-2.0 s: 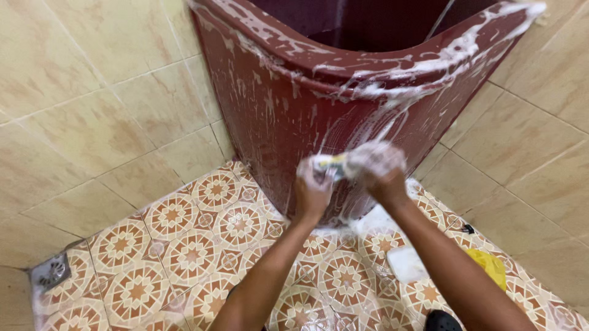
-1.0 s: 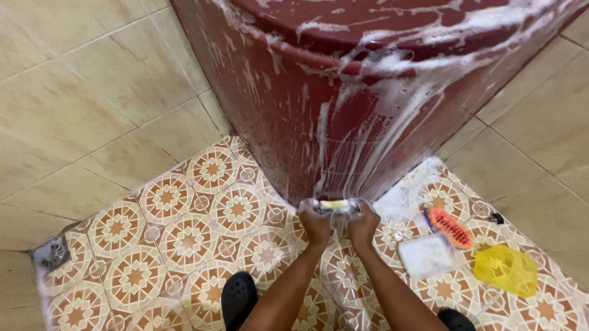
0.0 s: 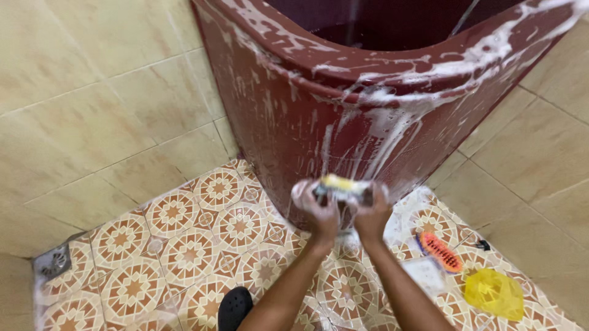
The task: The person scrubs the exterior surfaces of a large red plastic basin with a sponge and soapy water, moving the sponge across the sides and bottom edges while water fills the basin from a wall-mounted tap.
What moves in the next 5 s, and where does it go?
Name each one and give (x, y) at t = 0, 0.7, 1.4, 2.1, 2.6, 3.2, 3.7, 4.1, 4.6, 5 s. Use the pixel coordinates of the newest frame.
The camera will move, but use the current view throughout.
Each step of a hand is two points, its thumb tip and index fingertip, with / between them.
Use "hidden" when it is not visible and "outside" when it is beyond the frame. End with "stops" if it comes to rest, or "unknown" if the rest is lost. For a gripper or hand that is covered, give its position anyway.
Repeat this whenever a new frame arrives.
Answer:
yellow and green sponge: (341, 188) (300, 136) (304, 125) (295, 212) (288, 200) (267, 71) (278, 163) (283, 200) (273, 169) (252, 38)
left hand: (330, 186)/(311, 178) (319, 142)/(294, 122) (314, 144)/(281, 116) (307, 220)/(307, 216) (296, 211)/(286, 198) (277, 95)/(250, 67) (287, 178)/(281, 172) (288, 209)/(285, 205) (282, 182)/(276, 173) (267, 74)/(265, 65)
right hand: (353, 196)/(361, 187) (331, 157)/(329, 147) (317, 132)/(304, 111) (321, 213)/(306, 207) (321, 206)/(298, 198) (305, 123)/(293, 84) (289, 179)/(275, 154) (305, 224)/(288, 212) (293, 197)/(273, 175) (276, 110)/(269, 73)

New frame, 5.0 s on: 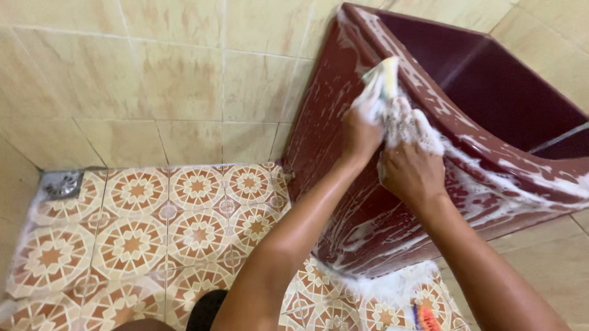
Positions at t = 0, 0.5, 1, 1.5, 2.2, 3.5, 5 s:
yellow and green sponge: (385, 81) (319, 149) (296, 200) (303, 187) (333, 73) (326, 100) (310, 132)
left hand: (381, 114)/(382, 106) (321, 165)/(319, 153) (296, 208)/(297, 204) (306, 195)/(304, 190) (330, 90)/(334, 70) (325, 110)/(323, 94) (315, 138)/(305, 131)
right hand: (386, 149)/(394, 116) (330, 188)/(328, 157) (304, 235)/(299, 214) (317, 224)/(312, 198) (332, 126)/(336, 89) (329, 157)/(327, 126) (317, 202)/(312, 180)

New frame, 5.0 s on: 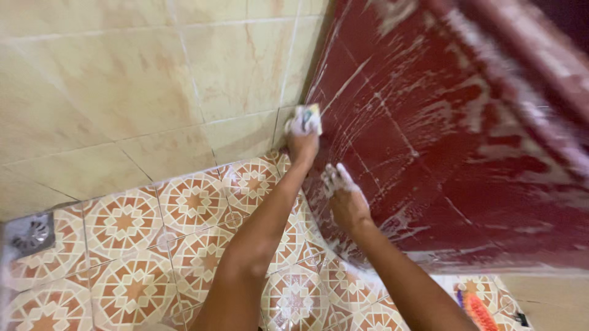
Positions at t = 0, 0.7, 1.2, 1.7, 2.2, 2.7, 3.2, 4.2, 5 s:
yellow and green sponge: (307, 120) (371, 111) (318, 208) (321, 218) (418, 151) (448, 229) (394, 279) (462, 261) outside
left hand: (314, 125)/(301, 118) (371, 128)/(365, 101) (324, 214)/(316, 200) (324, 223)/(317, 209) (423, 167)/(409, 140) (455, 242)/(443, 232) (383, 279)/(368, 260) (450, 268)/(438, 263) outside
right hand: (331, 209)/(320, 181) (385, 205)/(381, 161) (348, 256)/(344, 241) (353, 272)/(340, 249) (448, 220)/(453, 174) (461, 261)/(460, 232) (405, 290)/(417, 280) (458, 263)/(473, 258) outside

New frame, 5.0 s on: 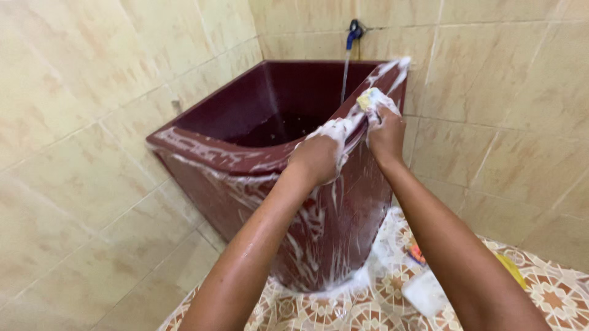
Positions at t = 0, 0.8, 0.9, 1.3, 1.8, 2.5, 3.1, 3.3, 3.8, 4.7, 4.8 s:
yellow and green sponge: (373, 102) (397, 64) (387, 73) (367, 132) (330, 191) (393, 110) (376, 216) (375, 211) (368, 145) (368, 232) (368, 233)
left hand: (343, 154)/(345, 128) (374, 108)/(375, 99) (374, 107)/(375, 101) (353, 137)/(361, 132) (332, 164)/(324, 152) (381, 110)/(376, 100) (378, 202)/(382, 189) (379, 192)/(384, 179) (369, 151)/(372, 133) (363, 234)/(364, 222) (362, 240)/(358, 230)
right hand: (374, 111)/(375, 103) (397, 74)/(400, 69) (388, 86)/(390, 81) (361, 145)/(359, 140) (323, 203)/(322, 189) (385, 129)/(387, 113) (373, 214)/(376, 215) (371, 211)/(372, 212) (359, 161)/(364, 149) (363, 237)/(368, 234) (365, 238)/(366, 237)

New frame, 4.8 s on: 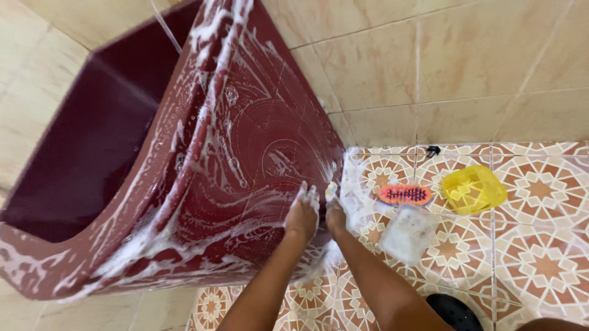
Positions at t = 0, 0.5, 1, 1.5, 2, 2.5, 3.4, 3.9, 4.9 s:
yellow and green sponge: (331, 192) (337, 188) (287, 168) (224, 227) (257, 119) (331, 181) (277, 165) (281, 212) (330, 203)
left hand: (315, 220)/(309, 208) (317, 208)/(317, 191) (252, 207)/(248, 183) (178, 275)/(182, 245) (200, 153)/(199, 140) (299, 207)/(303, 182) (219, 211)/(232, 174) (223, 270)/(229, 256) (289, 254)/(290, 242)
right hand: (329, 200)/(332, 196) (334, 192)/(334, 187) (279, 175)/(293, 159) (207, 251)/(206, 234) (254, 141)/(258, 121) (327, 187)/(333, 176) (266, 182)/(280, 162) (272, 229)/(277, 217) (322, 203)/(339, 203)

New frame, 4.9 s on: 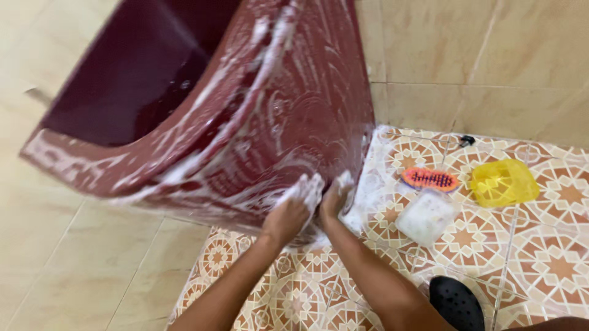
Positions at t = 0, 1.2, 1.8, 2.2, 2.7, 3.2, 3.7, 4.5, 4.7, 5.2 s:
yellow and green sponge: (343, 182) (288, 221) (181, 198) (264, 221) (218, 217) (245, 230) (289, 231) (151, 190) (174, 202) (249, 221)
left hand: (297, 223)/(301, 212) (281, 223)/(284, 226) (204, 208)/(155, 201) (275, 216)/(250, 221) (224, 209)/(194, 207) (257, 227)/(226, 229) (300, 235)/(296, 234) (169, 196)/(149, 188) (190, 202)/(159, 202) (257, 225)/(239, 221)
right hand: (337, 181)/(352, 184) (299, 223)/(301, 211) (216, 203)/(204, 197) (252, 214)/(227, 214) (201, 219)/(179, 207) (246, 229)/(225, 224) (301, 239)/(286, 234) (137, 207)/(109, 192) (150, 208)/(124, 195) (236, 236)/(220, 230)

